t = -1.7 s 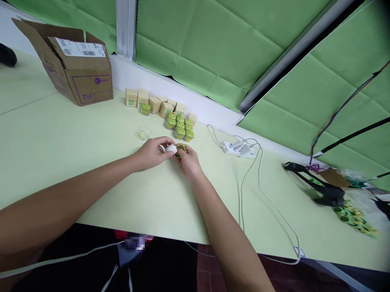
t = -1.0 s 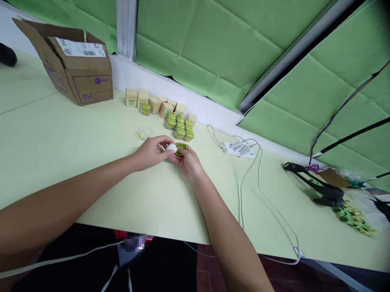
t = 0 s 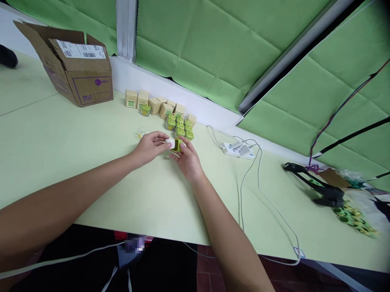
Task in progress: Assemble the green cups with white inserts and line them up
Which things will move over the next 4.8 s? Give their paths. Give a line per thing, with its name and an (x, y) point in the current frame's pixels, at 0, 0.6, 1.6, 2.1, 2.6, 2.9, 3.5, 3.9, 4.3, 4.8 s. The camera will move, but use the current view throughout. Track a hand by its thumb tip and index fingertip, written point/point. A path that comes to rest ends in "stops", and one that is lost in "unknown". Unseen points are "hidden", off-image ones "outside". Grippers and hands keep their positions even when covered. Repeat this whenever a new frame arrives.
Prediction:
left hand: (175, 145)/(169, 140) (175, 146)/(169, 138) (175, 145)/(167, 139) (176, 147)/(170, 141) (175, 146)/(172, 141) (175, 147)/(173, 142) (172, 147)/(171, 141) (174, 147)/(171, 141) (168, 139)/(165, 134) (166, 136)/(165, 138)

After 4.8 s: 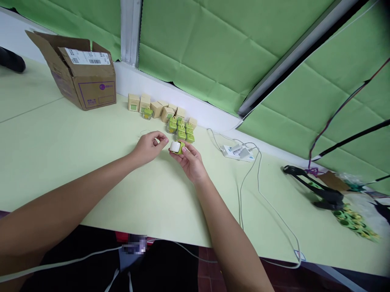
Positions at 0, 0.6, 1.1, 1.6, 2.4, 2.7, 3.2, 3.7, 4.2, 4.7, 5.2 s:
green lid with yellow loop: (181, 148) (179, 149) (178, 149) (178, 154) (181, 150) (185, 149) (175, 150) (167, 155) (166, 157) (166, 157) (167, 154)
white insert: (175, 147) (173, 148) (171, 149) (172, 155) (175, 150) (178, 149) (170, 152) hidden hidden hidden hidden
clear plastic cup: (144, 137) (144, 137) (144, 137) (144, 137) (148, 137) (149, 138) (165, 155) (164, 159) (164, 161) (163, 161) (163, 157)
left hand: (169, 140)/(167, 141) (174, 156)/(177, 140) (169, 154)/(177, 144) (176, 161)/(181, 148) (163, 133)/(160, 126) (155, 145)/(152, 129) (171, 166)/(170, 153) (171, 168)/(170, 158) (171, 167)/(168, 160) (166, 165)/(172, 157) (154, 149)/(155, 154)
right hand: (182, 147)/(180, 141) (180, 147)/(177, 144) (181, 147)/(177, 148) (178, 149)/(176, 152) (182, 145)/(180, 149) (187, 143)/(185, 148) (181, 146)/(180, 150) (173, 151)/(173, 155) (169, 154)/(169, 157) (170, 154)/(169, 156) (171, 150)/(167, 150)

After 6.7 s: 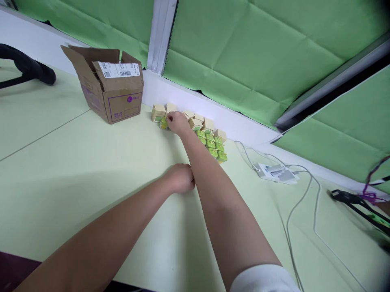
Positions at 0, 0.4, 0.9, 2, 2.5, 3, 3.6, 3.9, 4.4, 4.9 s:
green lid with yellow loop: (200, 139) (200, 139) (200, 139) (200, 139) (206, 140) (198, 171) (231, 170) (219, 172) (212, 174) (214, 175)
white insert: hidden hidden hidden hidden hidden hidden (223, 168) (211, 171) (204, 173) (205, 175)
clear plastic cup: (200, 145) (200, 145) (200, 145) (200, 145) (205, 146) (196, 177) (194, 171) (186, 159) (182, 160) (182, 160)
left hand: (191, 182)/(190, 185) (192, 180)/(190, 184) (193, 179)/(191, 183) (189, 179)/(189, 185) (189, 178)/(189, 183) (207, 181)/(205, 161) (200, 180)/(197, 168) (188, 164)/(189, 150) (213, 181)/(212, 168) (206, 178)/(214, 171)
right hand: (169, 119)/(167, 121) (169, 121)/(166, 124) (161, 129)/(164, 123) (210, 140)/(206, 136) (204, 139)/(202, 139) (202, 170)/(198, 170) (234, 167)/(231, 170) (220, 169)/(221, 169) (210, 179)/(214, 169) (214, 176)/(207, 164)

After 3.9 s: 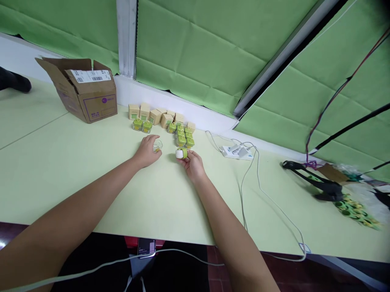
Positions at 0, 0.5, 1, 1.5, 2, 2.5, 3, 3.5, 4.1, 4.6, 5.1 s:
green lid with yellow loop: (185, 153) (176, 153) (175, 153) (175, 153) (178, 152) (180, 154) (180, 155) (175, 154) stops
white insert: (179, 153) (170, 153) (170, 154) (169, 154) (171, 152) (167, 150) (166, 161) hidden hidden hidden hidden
left hand: (160, 150)/(160, 139) (175, 157)/(175, 149) (172, 157)/(178, 151) (172, 156)/(176, 152) (172, 156)/(174, 151) (171, 150)/(168, 147) (168, 163)/(173, 159) (171, 158)/(174, 155) (170, 156)/(170, 159) stops
right hand: (186, 151)/(186, 151) (175, 157)/(179, 150) (173, 152)/(172, 147) (173, 152)/(171, 147) (175, 153)/(176, 148) (181, 151)/(180, 148) (181, 152)/(180, 149) (176, 151)/(174, 148) (172, 153)/(167, 149) (173, 151)/(169, 151) (179, 147)/(171, 152)

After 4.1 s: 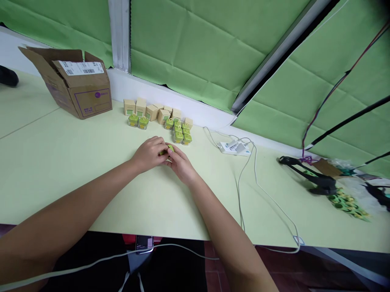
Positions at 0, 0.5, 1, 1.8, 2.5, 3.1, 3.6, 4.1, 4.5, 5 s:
green lid with yellow loop: (170, 149) (169, 149) (170, 148) (171, 148) (169, 148) (171, 149) (176, 150) (177, 153) (171, 157) (166, 161)
left hand: (167, 152)/(166, 155) (167, 150)/(167, 154) (167, 149)/(166, 152) (169, 149)/(166, 150) (171, 150)/(166, 150) (170, 153)/(165, 154) (168, 152)/(166, 151) (167, 154)/(166, 154) (166, 152)/(164, 153) (162, 146)/(158, 147)
right hand: (168, 149)/(164, 144) (169, 147)/(165, 147) (175, 143)/(168, 148) (172, 147)/(173, 143) (173, 148)/(171, 146) (167, 152)/(168, 142) (179, 147)/(175, 142) (177, 149)/(176, 147) (169, 153)/(167, 152) (164, 159)/(160, 156)

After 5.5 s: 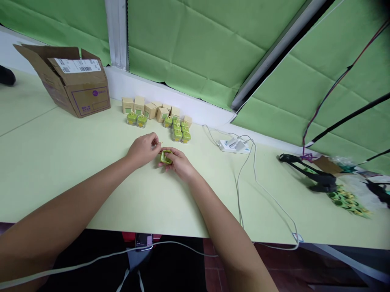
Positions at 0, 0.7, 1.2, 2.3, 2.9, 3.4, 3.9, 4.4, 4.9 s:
green lid with yellow loop: (166, 157) (166, 158) (167, 160) (167, 160) (167, 160) (167, 160) (167, 160) (167, 160) (171, 150)
left hand: (160, 145)/(157, 146) (164, 146)/(162, 146) (164, 149)/(166, 150) (168, 148)/(172, 145) (167, 150)/(170, 147) (168, 150)/(170, 148) (166, 146)/(153, 150) (162, 148)/(148, 152) (150, 124)/(148, 134)
right hand: (164, 154)/(160, 151) (170, 157)/(164, 158) (170, 146)/(168, 147) (172, 143)/(171, 146) (169, 145)/(171, 148) (172, 146)/(172, 149) (175, 148)/(172, 149) (170, 152)/(170, 153) (174, 146)/(173, 144)

